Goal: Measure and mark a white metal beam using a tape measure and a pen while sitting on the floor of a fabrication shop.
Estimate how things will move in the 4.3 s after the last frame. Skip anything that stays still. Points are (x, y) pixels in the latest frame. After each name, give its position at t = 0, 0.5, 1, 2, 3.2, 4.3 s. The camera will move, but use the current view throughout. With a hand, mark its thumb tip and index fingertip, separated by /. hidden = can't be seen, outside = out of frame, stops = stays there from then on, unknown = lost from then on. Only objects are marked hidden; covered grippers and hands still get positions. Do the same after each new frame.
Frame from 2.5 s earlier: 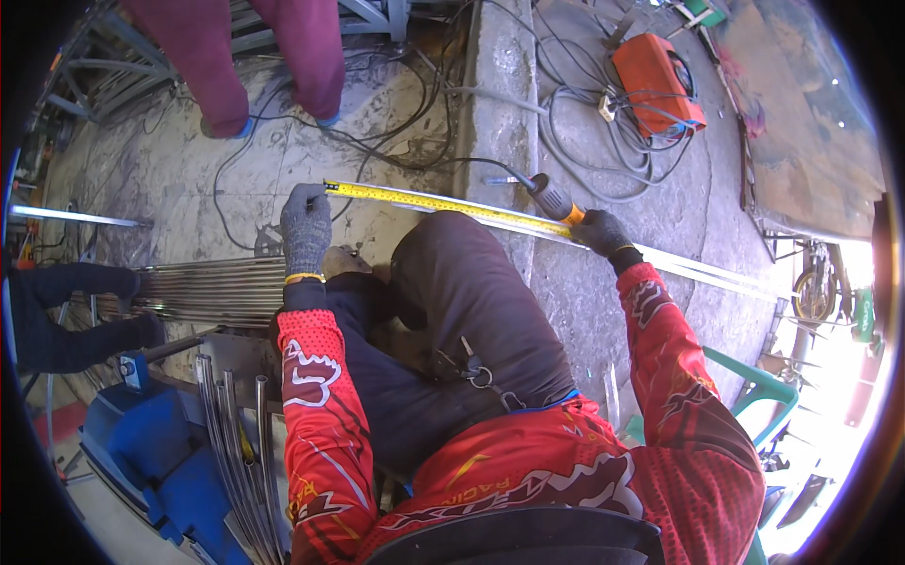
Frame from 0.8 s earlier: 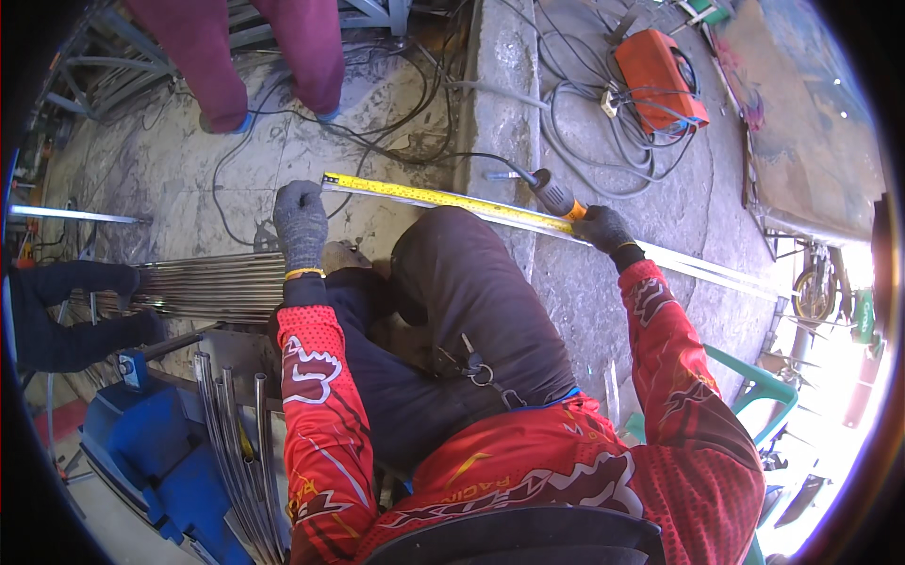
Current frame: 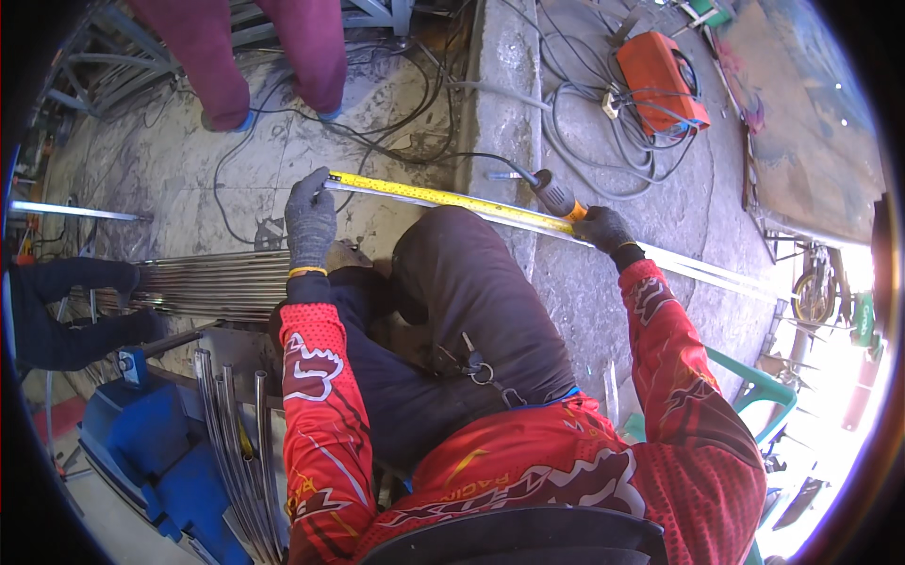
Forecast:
yellow tape measure: (452, 199) (455, 200) (454, 201) (557, 219) (444, 196) (444, 202)
left hand: (323, 193)/(322, 170) (315, 190)/(319, 178) (314, 193)/(319, 185) (378, 195)/(378, 179) (323, 177)/(320, 165) (327, 179)/(324, 171)
right hand: (575, 226)/(585, 224) (575, 226)/(585, 226) (575, 225)/(585, 226) (546, 214)/(546, 214) (555, 235)/(553, 216) (562, 236)/(556, 215)

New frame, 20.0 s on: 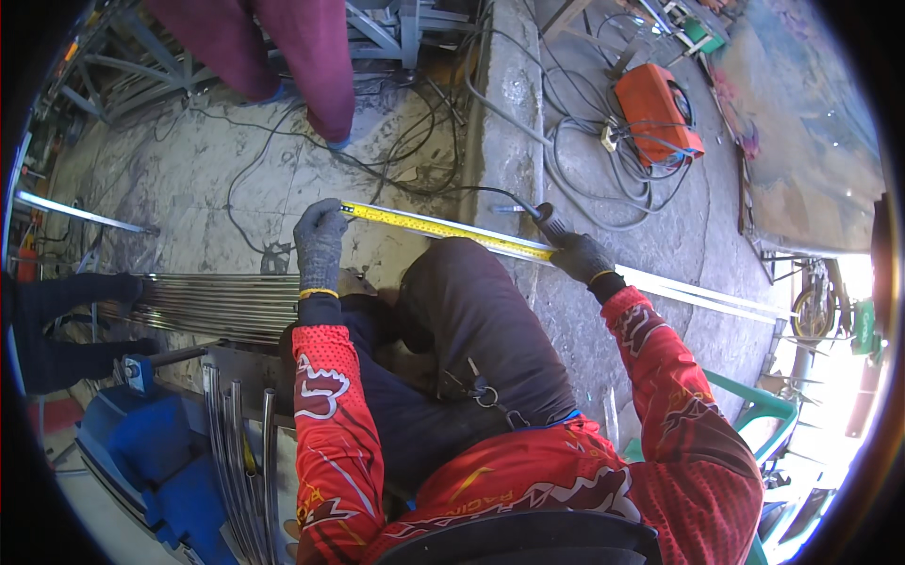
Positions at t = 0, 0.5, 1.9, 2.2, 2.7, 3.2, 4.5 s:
yellow tape measure: (450, 230) (460, 226) (481, 232) (486, 233) (507, 242) (527, 246) (439, 220)
white metal beam: (537, 246) (533, 256) (531, 256) (534, 256) (540, 259) (619, 272) (523, 249)
left hand: (336, 213)/(337, 202) (333, 209)/(331, 201) (412, 230)/(405, 204) (423, 231)/(415, 205) (437, 237)/(433, 220) (507, 246)/(510, 222) (334, 213)/(339, 205)
right hand: (555, 256)/(554, 243) (555, 256)/(554, 243) (555, 256)/(553, 242) (556, 256)/(553, 242) (554, 255)/(551, 241) (557, 254)/(556, 243) (536, 238)/(544, 231)

